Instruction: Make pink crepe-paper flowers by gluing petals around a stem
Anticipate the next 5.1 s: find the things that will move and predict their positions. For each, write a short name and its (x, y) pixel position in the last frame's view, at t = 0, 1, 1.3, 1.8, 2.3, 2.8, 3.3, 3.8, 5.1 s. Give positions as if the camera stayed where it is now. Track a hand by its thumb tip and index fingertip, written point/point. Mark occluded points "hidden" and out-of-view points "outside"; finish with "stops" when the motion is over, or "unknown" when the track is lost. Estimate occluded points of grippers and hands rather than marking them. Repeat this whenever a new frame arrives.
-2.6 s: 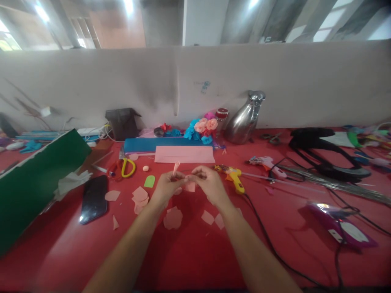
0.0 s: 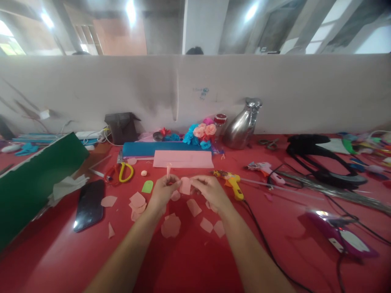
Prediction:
pink crepe-paper flower bud on stem: (169, 171) (170, 171) (169, 172) (160, 168) (168, 171) (148, 164) (153, 165) (169, 172) (163, 172)
single pink crepe-paper petal: (185, 186) (186, 189) (186, 189) (178, 182) (184, 187) (169, 176) (172, 177) (182, 188) (176, 186)
yellow hot glue gun: (233, 184) (233, 184) (233, 184) (233, 184) (233, 184) (233, 184) (233, 184) (233, 184) (235, 172)
rounded pink paper petal: (175, 195) (175, 195) (175, 195) (175, 195) (175, 195) (175, 195) (178, 188) (214, 206) (214, 206)
left hand: (183, 180)/(178, 183) (184, 180)/(184, 182) (183, 180)/(184, 180) (176, 175)/(174, 176) (184, 180)/(181, 181) (166, 169)/(163, 171) (169, 171)/(167, 173) (182, 181)/(180, 183) (174, 182)/(172, 183)
right hand: (190, 180)/(187, 185) (189, 183)/(186, 186) (190, 181)/(187, 185) (194, 198)/(192, 199) (186, 181)/(186, 182) (188, 197)/(189, 195) (185, 189)/(181, 190) (193, 181)/(192, 182) (226, 180)/(223, 173)

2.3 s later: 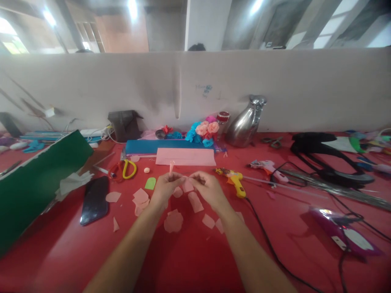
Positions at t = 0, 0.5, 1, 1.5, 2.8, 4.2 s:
pink crepe-paper flower bud on stem: (171, 168) (151, 162) (156, 162) (172, 170) (165, 170) (167, 170)
single pink crepe-paper petal: (187, 185) (171, 173) (175, 175) (185, 185) (179, 184) (175, 185)
yellow hot glue gun: (235, 181) (235, 181) (235, 181) (235, 181) (238, 170) (197, 181)
rounded pink paper petal: (178, 192) (178, 192) (181, 185) (217, 203) stops
left hand: (187, 177)/(184, 178) (169, 167)/(166, 169) (172, 169)/(170, 170) (185, 179)/(183, 180) (176, 180)/(174, 180) (173, 183)/(174, 183)
right hand: (189, 179)/(189, 180) (191, 194)/(191, 193) (188, 186)/(184, 188) (195, 178)/(195, 180) (229, 178)/(226, 171) (195, 188)/(197, 189)

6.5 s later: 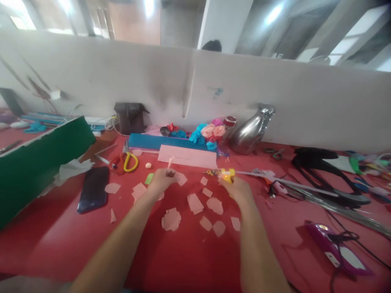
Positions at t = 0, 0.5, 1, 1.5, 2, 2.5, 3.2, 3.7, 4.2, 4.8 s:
pink crepe-paper flower bud on stem: (170, 164) (184, 171) (179, 156) (191, 167) stops
single pink crepe-paper petal: (181, 178) (191, 182) (204, 165) (203, 169) (203, 169) (200, 169) (198, 171) (197, 170) stops
yellow hot glue gun: (227, 176) (232, 182) stops
left hand: (179, 178)/(178, 177) (187, 186)/(189, 183) (178, 164)/(182, 170) (192, 175)/(189, 178) (192, 175)/(190, 178) (193, 176)/(190, 179) (194, 178)/(189, 180) (193, 178)/(189, 179) (193, 177)/(190, 177) (191, 176)/(187, 175)
right hand: (222, 179)/(227, 184) (192, 182)/(187, 180) (206, 160)/(204, 162) (210, 162)/(204, 165) (209, 163)/(203, 168) (208, 164)/(202, 170) (204, 165)/(199, 170) stops

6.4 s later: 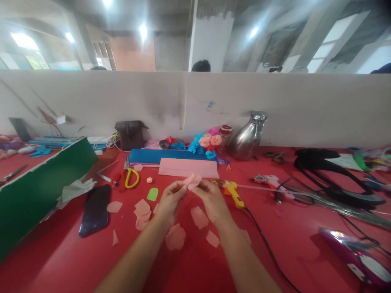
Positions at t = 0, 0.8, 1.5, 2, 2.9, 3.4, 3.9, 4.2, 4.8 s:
right hand: (191, 185)/(186, 179) (191, 187)/(188, 181) (189, 185)/(188, 182) (189, 186)/(188, 183) (191, 184)/(191, 185) (193, 184)/(194, 186) (191, 185)/(192, 185) stops

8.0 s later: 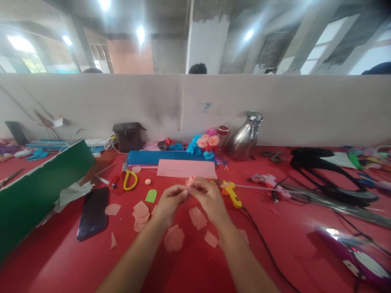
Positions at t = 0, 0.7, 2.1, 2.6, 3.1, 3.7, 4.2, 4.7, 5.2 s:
left hand: (189, 191)/(189, 191) (191, 190)/(191, 187) (189, 190)/(190, 186) (188, 187)/(190, 181) (187, 190)/(189, 185) stops

